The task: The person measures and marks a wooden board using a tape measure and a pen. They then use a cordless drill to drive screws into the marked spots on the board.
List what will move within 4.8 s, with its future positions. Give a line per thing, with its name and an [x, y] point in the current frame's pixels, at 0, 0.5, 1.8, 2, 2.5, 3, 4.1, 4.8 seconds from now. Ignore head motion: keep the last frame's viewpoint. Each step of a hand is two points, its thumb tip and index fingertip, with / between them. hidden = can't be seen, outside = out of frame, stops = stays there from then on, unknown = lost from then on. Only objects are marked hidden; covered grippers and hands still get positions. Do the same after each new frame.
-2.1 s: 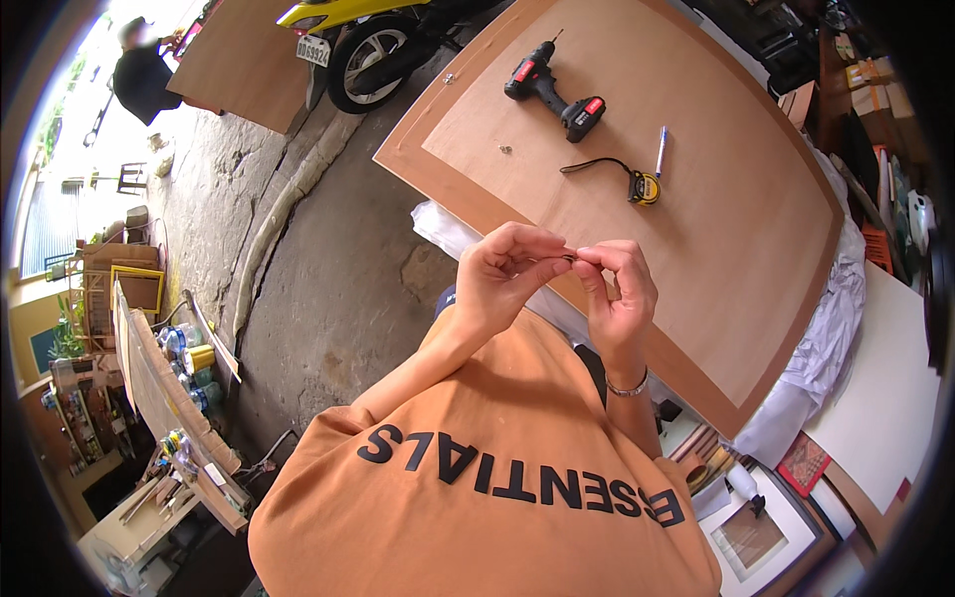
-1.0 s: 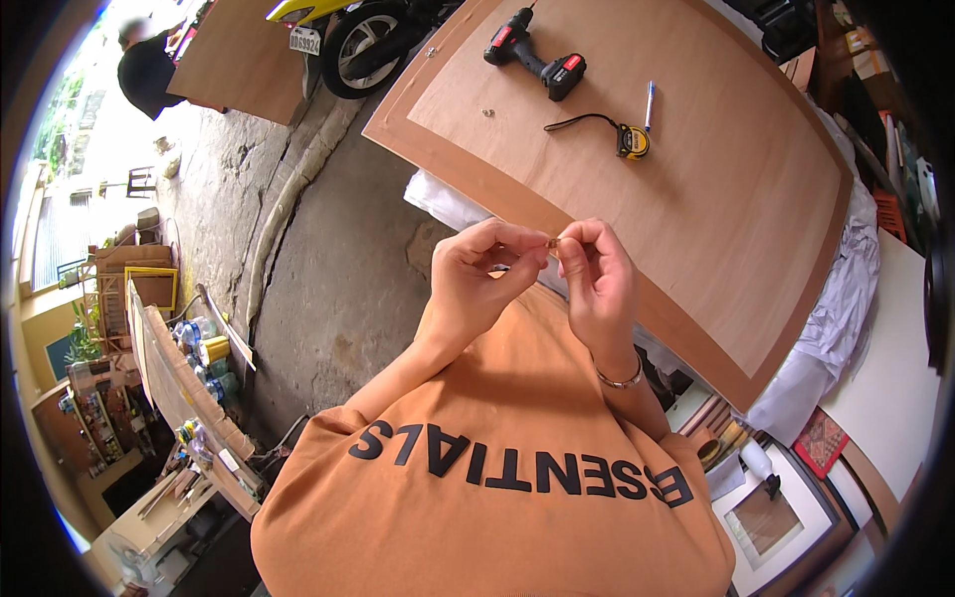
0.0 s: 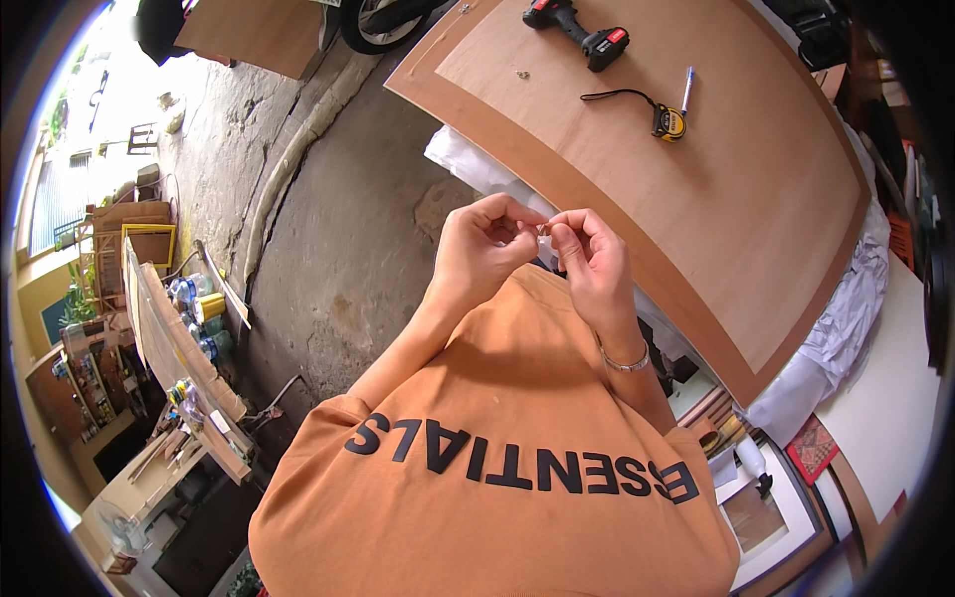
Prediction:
black and red cordless drill: [570, 27] [570, 27] [570, 27] [570, 27] [570, 27] [570, 27] [728, 389] [755, 440]
small metal D-ring hanger with screw: [543, 230] [437, 242] [504, 206] [550, 207] [542, 166] [481, 105] [691, 208] [793, 343]
left hand: [530, 230]/[538, 226] [419, 234]/[427, 231] [493, 197]/[497, 195] [537, 199]/[538, 199] [533, 158]/[535, 162] [474, 102]/[473, 101] [687, 203]/[687, 202] [791, 342]/[787, 334]
right hand: [552, 225]/[550, 232] [441, 232]/[444, 239] [508, 209]/[512, 206] [556, 208]/[562, 209] [543, 162]/[552, 164] [525, 61]/[538, 53] [731, 372]/[726, 374] [751, 430]/[752, 431]

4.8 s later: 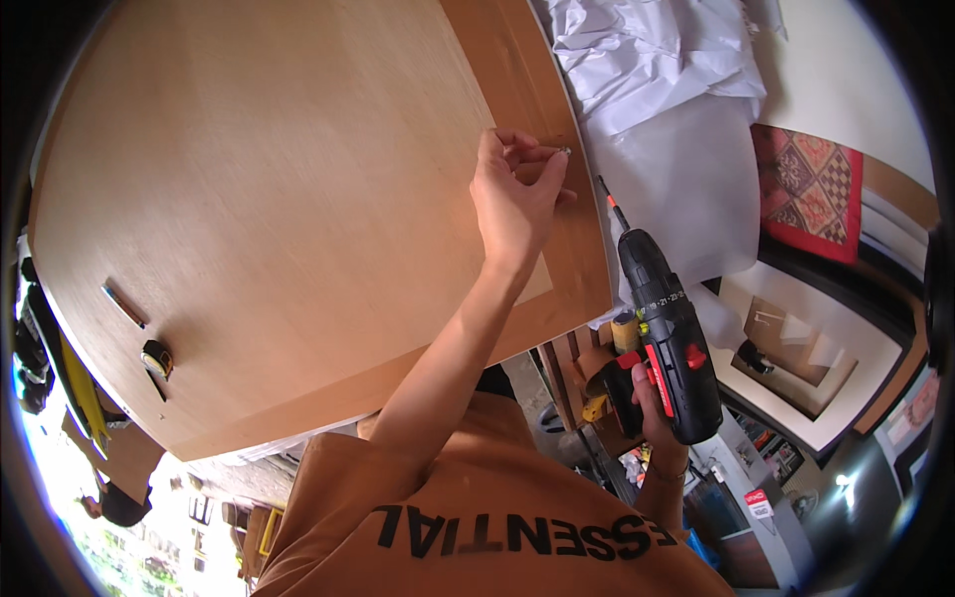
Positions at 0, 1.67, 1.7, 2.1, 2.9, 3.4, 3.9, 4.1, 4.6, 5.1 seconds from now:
black and red cordless drill: [664, 355] [717, 327] [717, 328] [722, 308] [734, 274] [740, 256] [733, 243] [733, 250] [739, 236] [735, 236]
left hand: [558, 158]/[533, 156] [560, 166]/[531, 188] [560, 164]/[531, 187] [564, 159]/[534, 182] [562, 156]/[535, 177] [564, 155]/[537, 174] [563, 155]/[542, 171] [550, 170]/[535, 168] [565, 158]/[578, 121] [576, 142]/[575, 104]
right hand: [628, 375]/[637, 364] [684, 369]/[699, 351] [686, 367]/[701, 349] [698, 336]/[713, 313] [712, 307]/[722, 303] [718, 294]/[725, 285] [714, 286]/[720, 268] [724, 298]/[722, 263] [735, 292]/[732, 242] [732, 289]/[729, 244]

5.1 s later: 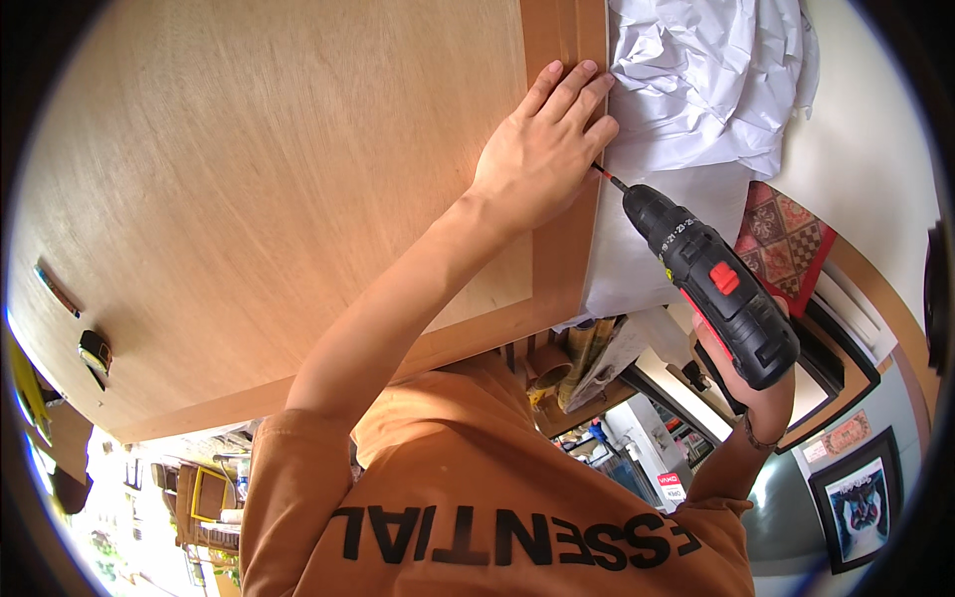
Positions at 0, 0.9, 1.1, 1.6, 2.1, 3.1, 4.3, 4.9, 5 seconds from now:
black and red cordless drill: [716, 293] [715, 285] [717, 278] [745, 300] [232, 204] [170, 239] stops
small metal D-ring hanger with screw: hidden hidden hidden hidden [94, 438] [94, 435] [162, 549] outside [233, 587]
left hand: [590, 162]/[605, 126] [556, 188]/[575, 167] [560, 186]/[576, 165] [537, 205]/[572, 182] [145, 382]/[136, 388] [117, 421]/[120, 416] [164, 496]/[165, 484] [222, 514]/[217, 495] [216, 504]/[213, 484]
right hand: [702, 335]/[711, 301] [708, 332]/[728, 287] [708, 325]/[730, 279] [742, 324]/[773, 282] [287, 210]/[252, 120] [102, 397]/[96, 395] [163, 486]/[159, 478] [240, 524]/[241, 519] [237, 517]/[239, 516]

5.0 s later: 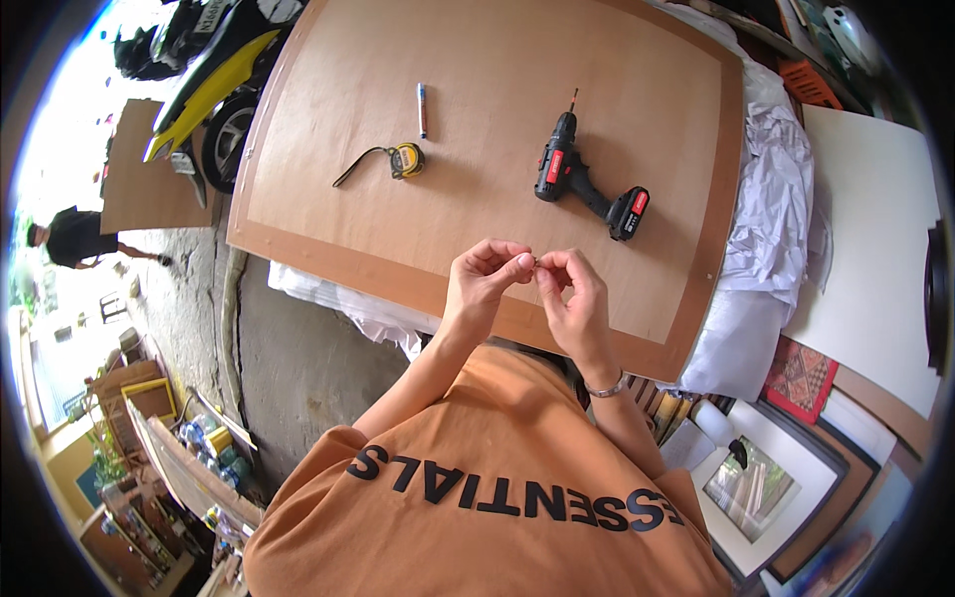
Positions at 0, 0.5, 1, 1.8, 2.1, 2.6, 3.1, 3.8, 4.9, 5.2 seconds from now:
black and red cordless drill: [580, 178] [580, 178] [674, 250] [725, 390] [728, 381] [737, 373] [733, 375] [743, 376] stops
small metal D-ring hanger with screw: [536, 263] [473, 247] [568, 256] [715, 277] stops
left hand: [525, 256]/[524, 253] [472, 254]/[474, 250] [543, 264]/[544, 259] [702, 290]/[692, 285] stops
right hand: [541, 268]/[546, 268] [569, 217]/[578, 196] [652, 262]/[672, 238] [709, 398]/[716, 401] [711, 392]/[721, 386] [724, 386]/[732, 380] [725, 387]/[733, 380] [730, 392]/[736, 386] [734, 384]/[746, 365] [733, 389]/[747, 373]

